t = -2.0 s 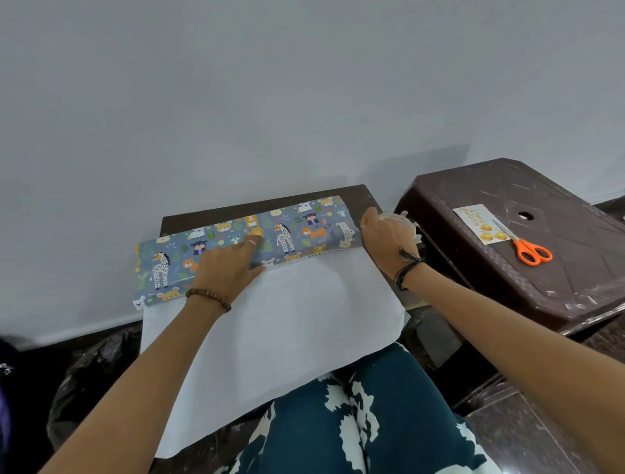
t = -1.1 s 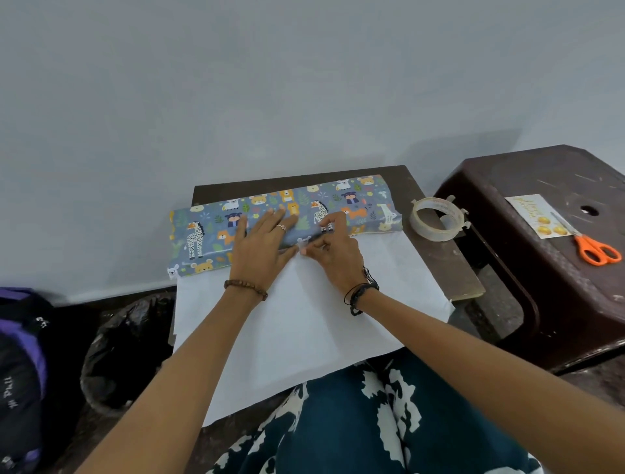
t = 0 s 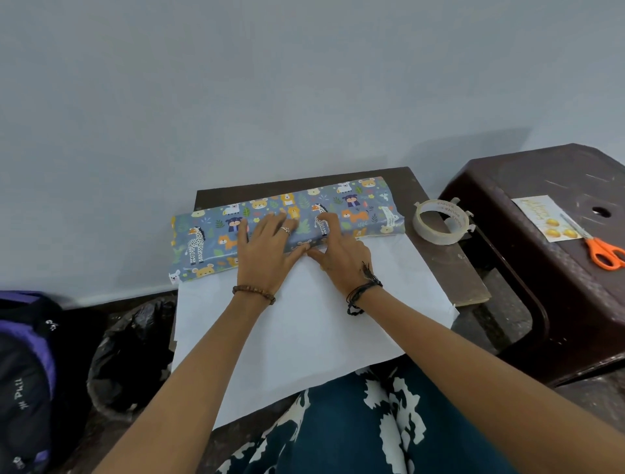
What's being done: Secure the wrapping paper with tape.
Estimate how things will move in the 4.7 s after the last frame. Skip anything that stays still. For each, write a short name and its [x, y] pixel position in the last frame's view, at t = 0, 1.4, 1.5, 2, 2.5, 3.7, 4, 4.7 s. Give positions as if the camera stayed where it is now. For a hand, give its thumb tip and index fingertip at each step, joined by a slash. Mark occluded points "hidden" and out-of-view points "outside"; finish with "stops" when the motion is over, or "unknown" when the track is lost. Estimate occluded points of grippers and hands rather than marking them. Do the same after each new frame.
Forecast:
package in blue animal-print wrapping paper: [288, 225] [292, 234] [293, 239] [297, 242] [288, 223] [295, 248] [290, 239] [295, 235]
left hand: [303, 247]/[290, 228] [323, 283]/[324, 259] [321, 286]/[320, 273] [296, 225]/[277, 204] [288, 194]/[278, 160] [324, 223]/[291, 201] [316, 230]/[297, 195] [306, 245]/[301, 194]
right hand: [305, 242]/[320, 213] [355, 361]/[341, 311] [349, 326]/[351, 318] [317, 220]/[327, 195] [304, 192]/[319, 181] [320, 248]/[323, 242] [311, 251]/[312, 242] [310, 254]/[318, 253]

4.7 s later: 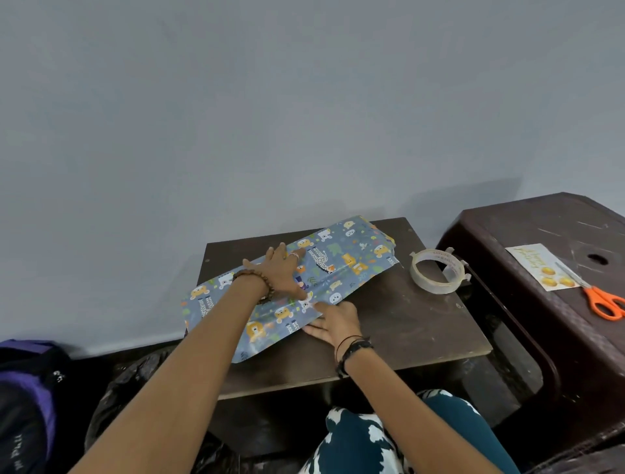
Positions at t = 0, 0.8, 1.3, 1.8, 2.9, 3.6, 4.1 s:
package in blue animal-print wrapping paper: [296, 285] [321, 260] [323, 283] [322, 288] [327, 295] [309, 297] [299, 304]
left hand: [306, 295]/[302, 246] [342, 238]/[331, 226] [296, 218]/[333, 249] [273, 198]/[300, 207] [328, 234]/[319, 217] [322, 251]/[296, 221] [288, 246]/[285, 244]
right hand: [310, 304]/[318, 303] [351, 218]/[317, 229] [327, 246]/[333, 248] [325, 241]/[329, 220] [333, 239]/[316, 254] [338, 252]/[317, 250] [296, 260]/[307, 244]

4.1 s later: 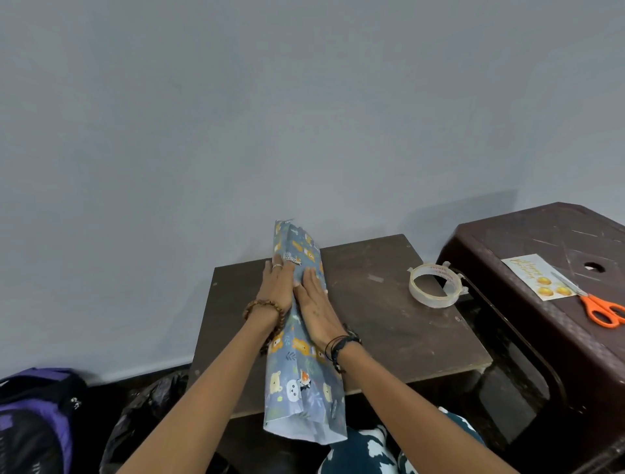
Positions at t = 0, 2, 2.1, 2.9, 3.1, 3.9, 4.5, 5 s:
package in blue animal-print wrapping paper: [301, 323] [291, 340] [294, 347] [295, 346] [296, 347] [292, 343] [292, 346] [287, 347]
left hand: [288, 268]/[286, 265] [277, 310]/[269, 306] [278, 311]/[292, 307] [300, 326]/[284, 298] [299, 329]/[285, 300] [270, 308]/[274, 306] [289, 330]/[279, 314] [287, 328]/[282, 321]
right hand: [296, 280]/[307, 265] [302, 302]/[305, 277] [304, 314]/[307, 288] [314, 301]/[317, 305] [303, 313]/[300, 291] [305, 370]/[292, 312] [310, 371]/[295, 304] [389, 268]/[386, 266]

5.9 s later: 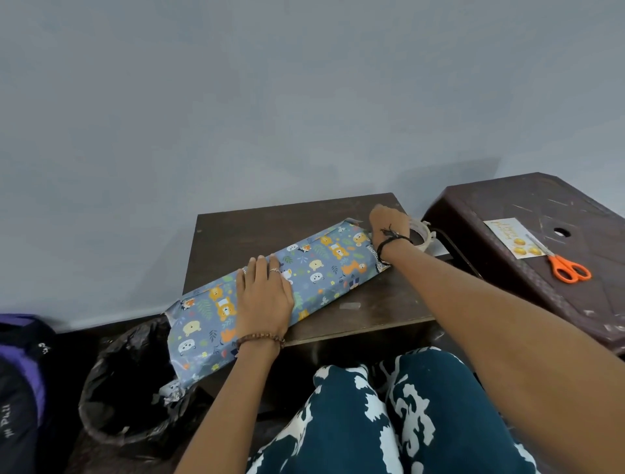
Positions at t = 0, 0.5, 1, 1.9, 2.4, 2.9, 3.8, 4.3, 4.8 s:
package in blue animal-print wrapping paper: [277, 291] [277, 290] [277, 290] [280, 289] [276, 293] [277, 292] [282, 288] [288, 285] [319, 234]
small strip of clear tape: hidden hidden hidden [299, 232] [281, 255] [281, 258] hidden hidden hidden
left hand: [280, 276]/[272, 270] [280, 277]/[271, 267] [279, 281]/[270, 267] [279, 280]/[275, 279] [273, 281]/[264, 252] [276, 281]/[277, 273] [278, 263]/[275, 257] [297, 235]/[290, 243] [347, 212]/[346, 210]
right hand: [387, 219]/[383, 214] [393, 223]/[390, 215] [391, 219]/[385, 209] [299, 224]/[302, 225] [280, 251]/[280, 250] [277, 255]/[280, 252] [333, 246]/[326, 233] [351, 268]/[369, 277] [333, 258]/[336, 263]

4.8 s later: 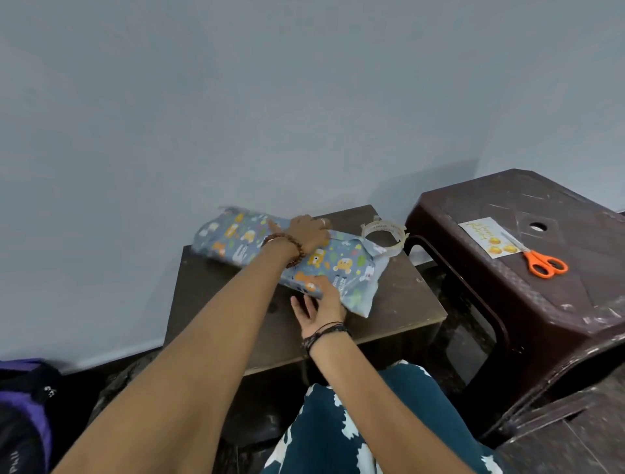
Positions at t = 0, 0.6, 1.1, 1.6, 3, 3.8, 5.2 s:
package in blue animal-print wrapping paper: [291, 254] [289, 271] [286, 277] [276, 283] stops
left hand: [317, 230]/[318, 228] [336, 279]/[339, 276] [323, 283]/[318, 259] [311, 291]/[312, 271] [315, 295]/[312, 269] [266, 339]/[272, 317] [260, 372]/[269, 339]
right hand: [305, 277]/[309, 281] [246, 311]/[253, 315] [371, 311]/[347, 290] [314, 354]/[311, 305] [331, 328]/[323, 323] [313, 326]/[314, 321] [325, 362]/[317, 320]

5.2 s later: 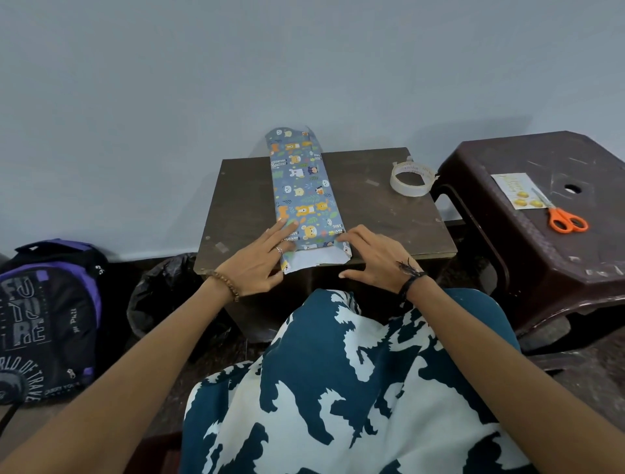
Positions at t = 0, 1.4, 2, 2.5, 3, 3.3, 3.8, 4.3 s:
left hand: [283, 266]/[293, 246] [296, 265]/[289, 229] [310, 245]/[311, 228] [300, 245]/[283, 244] [301, 253]/[281, 241] [305, 247]/[282, 237] [299, 255]/[286, 238] [286, 252]/[284, 234]
right hand: [339, 270]/[338, 236] [329, 256]/[342, 235] [335, 247]/[335, 228] [340, 249]/[359, 221] [328, 251]/[340, 224] [332, 243]/[337, 232] [339, 239]/[337, 236] [344, 237]/[345, 241]

